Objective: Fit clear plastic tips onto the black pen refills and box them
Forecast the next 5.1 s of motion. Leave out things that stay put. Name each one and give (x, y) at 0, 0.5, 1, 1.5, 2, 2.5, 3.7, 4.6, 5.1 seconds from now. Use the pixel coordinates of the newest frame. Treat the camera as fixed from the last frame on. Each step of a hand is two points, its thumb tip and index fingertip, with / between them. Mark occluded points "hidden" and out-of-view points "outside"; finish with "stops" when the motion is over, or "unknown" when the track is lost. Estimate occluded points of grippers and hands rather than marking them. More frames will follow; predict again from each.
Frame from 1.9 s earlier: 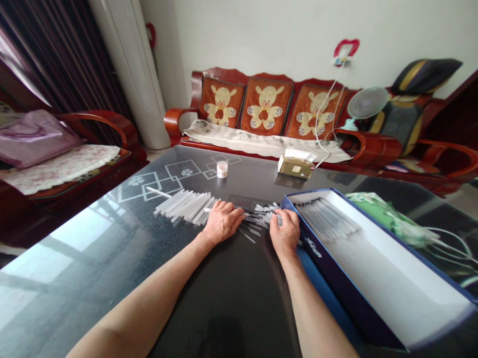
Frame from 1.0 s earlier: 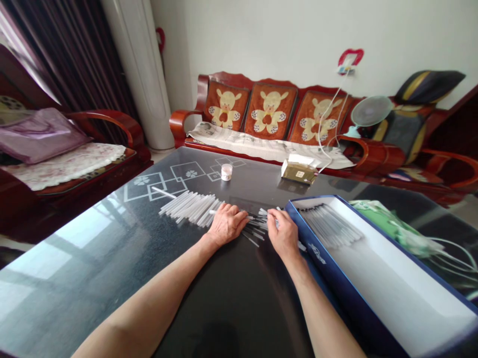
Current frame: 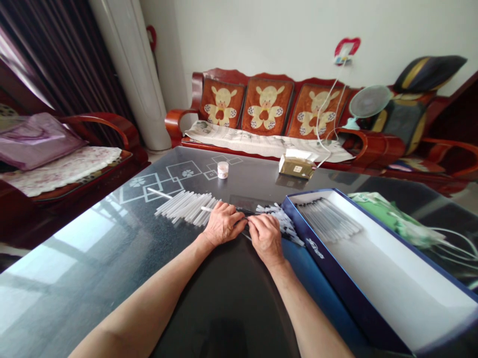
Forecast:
translucent white pen barrel: (221, 214) (211, 208) (225, 214) (234, 205) (247, 209) (243, 217) hidden hidden hidden
left hand: (246, 220)/(243, 218) (237, 209)/(235, 204) (243, 217)/(249, 212) (236, 205)/(236, 207) (247, 213)/(249, 213) (251, 221)/(245, 224) (220, 197)/(219, 201) (213, 204)/(211, 203) (217, 207)/(217, 210)
right hand: (252, 222)/(248, 218) (253, 221)/(250, 221) (252, 221)/(248, 214) (253, 220)/(253, 218) (259, 216)/(258, 211) (257, 214)/(256, 213) (261, 218)/(258, 211) stops

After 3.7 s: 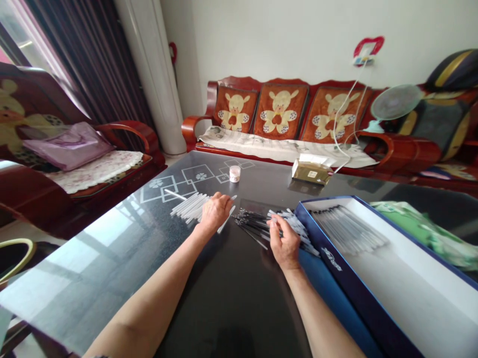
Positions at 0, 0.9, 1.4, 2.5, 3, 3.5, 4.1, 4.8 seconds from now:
left hand: (232, 201)/(230, 204) (224, 207)/(223, 206) (229, 210)/(228, 213) (228, 213)/(229, 209) (231, 212)/(231, 209) (225, 211)/(227, 208) (228, 211)/(229, 214) (225, 214)/(230, 214)
right hand: (272, 223)/(270, 216) (271, 223)/(267, 216) (272, 224)/(267, 216) (292, 245)/(289, 240) (291, 239)/(291, 242) (262, 231)/(261, 228) (262, 235)/(259, 231) (262, 234)/(258, 233)

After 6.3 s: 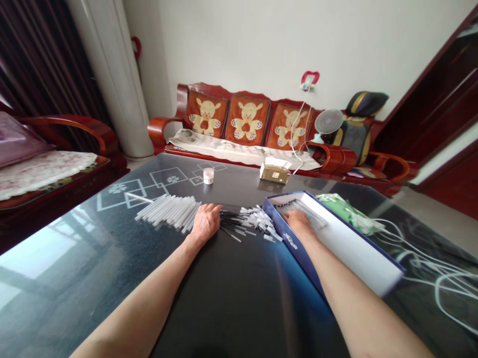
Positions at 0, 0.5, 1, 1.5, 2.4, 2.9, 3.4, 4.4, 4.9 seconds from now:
translucent white pen barrel: hidden (279, 191) (248, 211) (219, 217) (214, 216) stops
left hand: (217, 212)/(222, 208) (225, 212)/(227, 206) (235, 223)/(240, 215) (235, 218)/(238, 213) (235, 217)/(232, 215) stops
right hand: (282, 218)/(284, 223) (278, 191)/(283, 184) (249, 210)/(257, 201) (243, 212)/(242, 217) (239, 217)/(239, 212) (239, 216)/(239, 212) (241, 214)/(239, 215) (240, 215)/(237, 217) (256, 217)/(254, 216)

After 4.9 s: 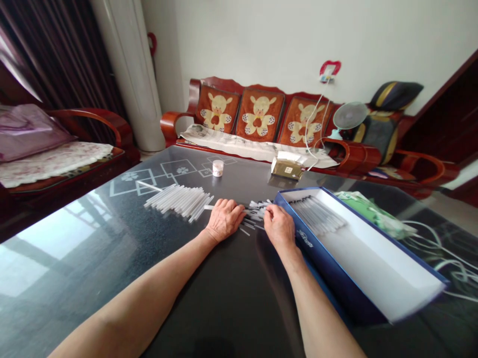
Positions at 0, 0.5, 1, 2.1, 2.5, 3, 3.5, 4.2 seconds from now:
translucent white pen barrel: (223, 209) (223, 207) (219, 208) (206, 202) (207, 203) (209, 202) (230, 210) (237, 200)
left hand: (245, 213)/(242, 210) (245, 211)/(242, 209) (245, 211)/(241, 208) (232, 199)/(228, 198) (232, 200)/(229, 198) (236, 202)/(231, 199) (253, 221)/(252, 207) (238, 192)/(242, 194)
right hand: (268, 211)/(265, 210) (270, 214)/(268, 211) (262, 209)/(260, 208) (241, 225)/(236, 221) (231, 229)/(229, 228) (268, 201)/(266, 203) (248, 210)/(245, 213) (242, 216)/(241, 214)

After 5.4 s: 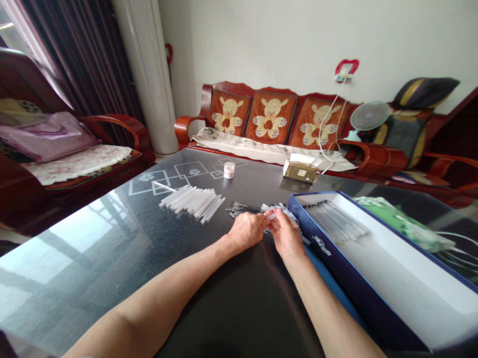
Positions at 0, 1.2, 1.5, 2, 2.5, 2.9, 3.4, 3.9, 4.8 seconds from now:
translucent white pen barrel: hidden hidden hidden hidden hidden (348, 213) (343, 201) (271, 204) (234, 211)
left hand: (268, 220)/(264, 228) (217, 201)/(215, 200) (231, 202)/(230, 201) (238, 202)/(241, 200) (237, 204)/(240, 202) (237, 203)/(240, 202) (238, 203)/(241, 201) (258, 220)/(261, 208) (258, 214)/(255, 212)
right hand: (275, 207)/(273, 210) (267, 217)/(263, 213) (264, 217)/(261, 212) (286, 225)/(283, 222) (315, 213)/(307, 207) (348, 220)/(342, 217) (349, 208)/(346, 204) (259, 209)/(266, 201) (264, 207)/(261, 214)

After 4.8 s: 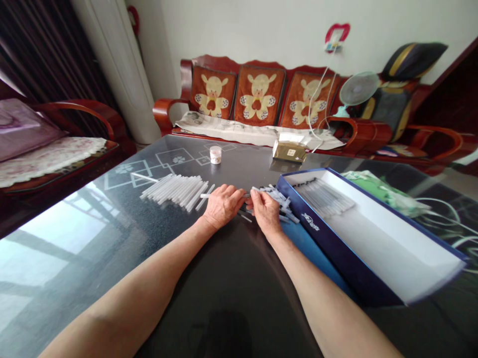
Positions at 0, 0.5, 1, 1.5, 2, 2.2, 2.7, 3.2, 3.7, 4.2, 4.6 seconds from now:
left hand: (246, 198)/(244, 196) (246, 199)/(241, 198) (245, 198)/(240, 198) (245, 197)/(241, 198) (245, 197)/(241, 197) (245, 198)/(241, 198) (245, 198)/(241, 198) (244, 197)/(241, 199) (244, 199)/(245, 197) (252, 208)/(254, 205) (255, 211)/(255, 206)
right hand: (252, 190)/(249, 197) (249, 193)/(248, 195) (252, 192)/(250, 193) (252, 192)/(250, 193) (251, 193)/(250, 192) (250, 194)/(248, 196) (250, 194)/(248, 195) (252, 194)/(250, 192) (276, 205)/(273, 204) (262, 211)/(258, 203) (266, 211)/(263, 213)

